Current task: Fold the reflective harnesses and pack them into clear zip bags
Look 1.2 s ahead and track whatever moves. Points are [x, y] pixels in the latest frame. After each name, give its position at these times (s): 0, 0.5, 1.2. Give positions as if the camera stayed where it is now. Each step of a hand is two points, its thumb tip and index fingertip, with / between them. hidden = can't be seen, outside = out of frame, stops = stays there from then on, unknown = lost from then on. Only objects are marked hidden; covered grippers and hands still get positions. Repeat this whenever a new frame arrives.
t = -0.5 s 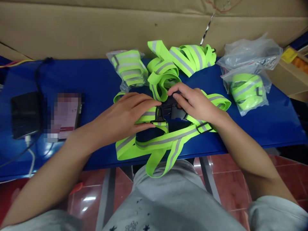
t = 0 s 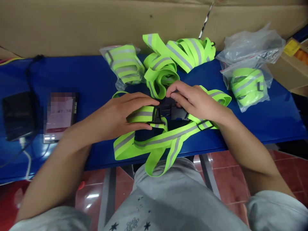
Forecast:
left hand: [153, 125]/[160, 105] [160, 130]/[166, 112] [155, 123]/[161, 105]
right hand: [172, 96]/[168, 98] [167, 99]/[163, 102] [164, 103]/[161, 102]

